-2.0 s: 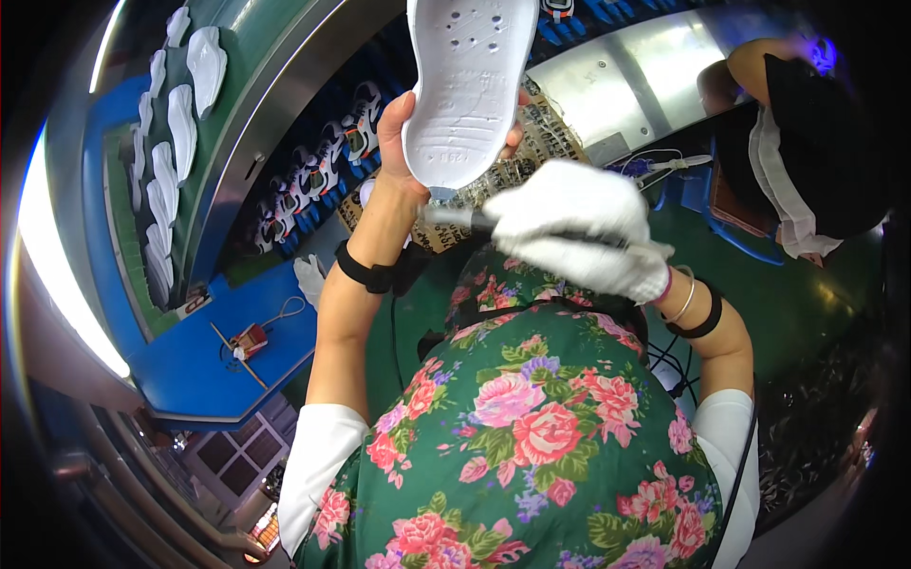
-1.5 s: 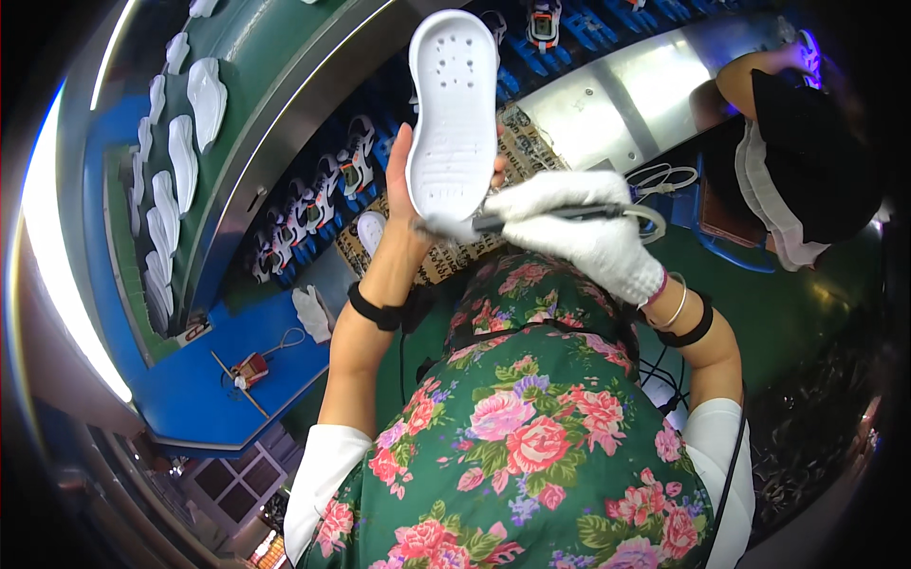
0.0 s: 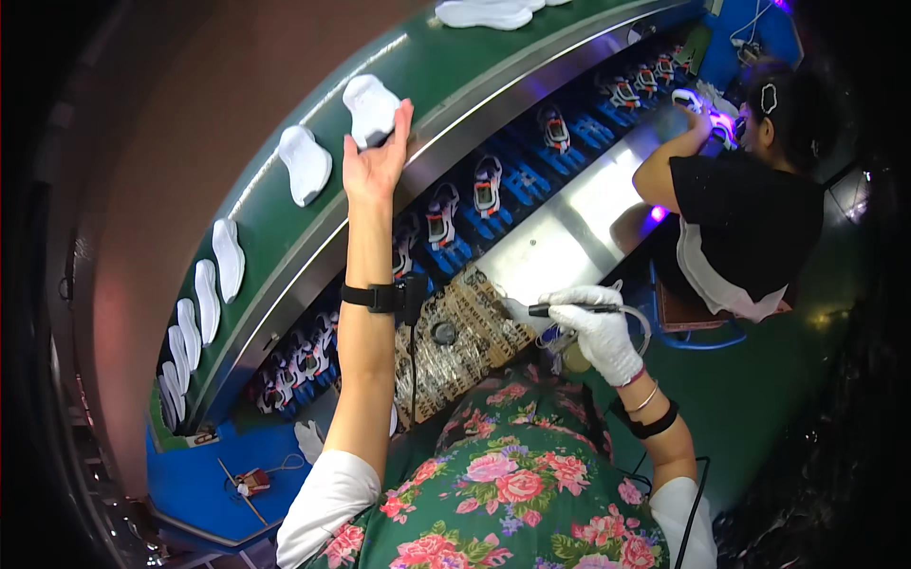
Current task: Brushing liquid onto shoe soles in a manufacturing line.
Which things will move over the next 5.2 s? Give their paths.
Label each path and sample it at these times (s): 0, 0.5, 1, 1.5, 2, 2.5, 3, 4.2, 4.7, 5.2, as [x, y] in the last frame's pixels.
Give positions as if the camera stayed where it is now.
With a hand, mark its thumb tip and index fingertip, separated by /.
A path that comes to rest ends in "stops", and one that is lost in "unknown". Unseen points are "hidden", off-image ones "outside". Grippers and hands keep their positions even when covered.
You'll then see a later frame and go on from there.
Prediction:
black-handled glue brush: [558, 309] [571, 299] [601, 283] [596, 272] [533, 288] [515, 324] [495, 334] [498, 369] [496, 399] [510, 321]
white shoe sole: [481, 14] [481, 14] [484, 17] [452, 128] [481, 313] [477, 316] [463, 308] [422, 300] [452, 315] [455, 316]
left hand: [342, 133]/[389, 104] [408, 89]/[434, 78] [523, 28]/[494, 19] [453, 168]/[449, 133] [427, 303]/[500, 294] [423, 307]/[478, 277] [411, 302]/[466, 270] [363, 297]/[439, 279] [396, 279]/[477, 286] [426, 294]/[468, 283]
right hand: [558, 313]/[554, 303] [571, 302]/[566, 292] [604, 285]/[599, 275] [601, 277]/[598, 266] [536, 300]/[530, 287] [493, 325]/[480, 305] [492, 336]/[483, 317] [487, 383]/[472, 375] [490, 417]/[471, 406] [505, 335]/[499, 321]

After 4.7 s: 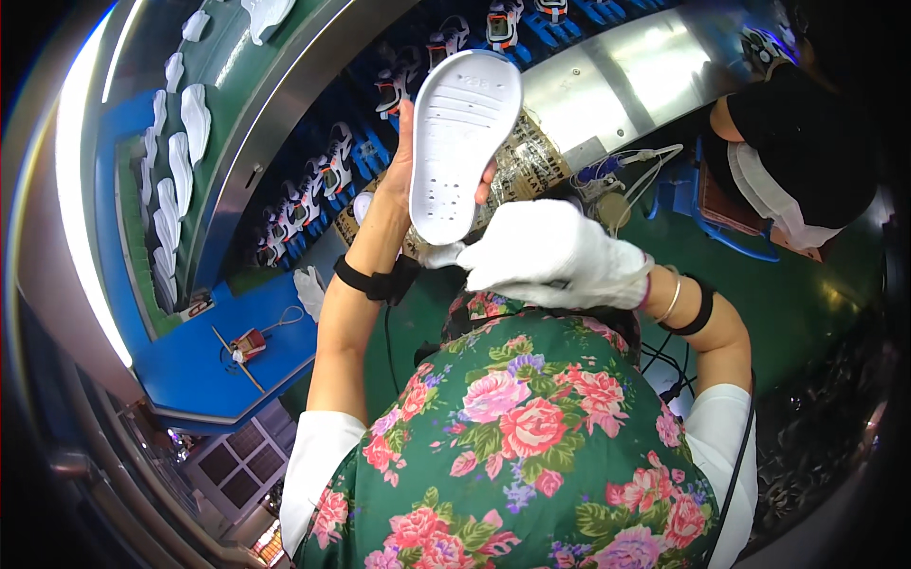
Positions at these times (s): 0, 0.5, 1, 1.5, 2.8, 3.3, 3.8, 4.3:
black-handled glue brush: [505, 262] [535, 160] [536, 179] [547, 111] [530, 195] [537, 168] [538, 214] [533, 190]
white shoe sole: [457, 145] [462, 147] [470, 148] [490, 122] [445, 84] [454, 69] [468, 55] [480, 50]
left hand: [387, 101]/[494, 113] [428, 122]/[483, 111] [418, 158]/[468, 137] [443, 132]/[514, 108] [395, 100]/[473, 63] [393, 95]/[477, 65] [405, 78]/[499, 60] [412, 60]/[506, 56]
right hand: [495, 284]/[472, 267] [526, 178]/[520, 157] [525, 192]/[516, 170] [538, 134]/[523, 99] [517, 193]/[504, 178] [525, 193]/[513, 173] [528, 221]/[518, 209] [532, 207]/[523, 187]

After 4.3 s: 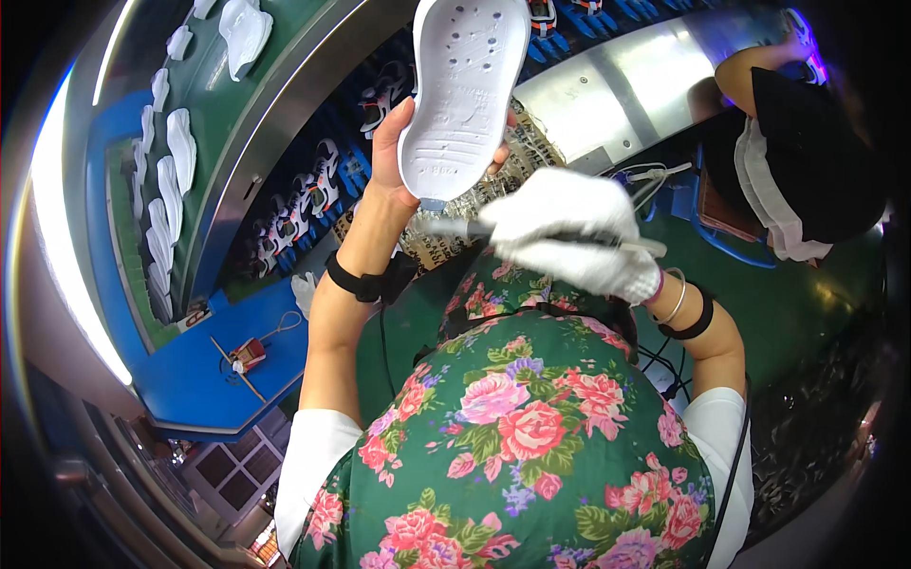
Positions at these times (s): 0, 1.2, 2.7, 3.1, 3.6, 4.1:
black-handled glue brush: [515, 232] [546, 175] [641, 164] [655, 173] [677, 131] [621, 132]
white shoe sole: [460, 92] [479, 135] outside stops
white shoe sole: hidden hidden hidden hidden outside [544, 154]
left hand: [392, 92]/[491, 81] [427, 125]/[500, 117] outside outside [485, 21]/outside [458, 126]/[577, 138]
right hand: [515, 248]/[504, 232] [540, 187]/[523, 169] [637, 169]/[632, 153] [655, 177]/[649, 162] [681, 137]/[683, 123] [613, 147]/[607, 126]

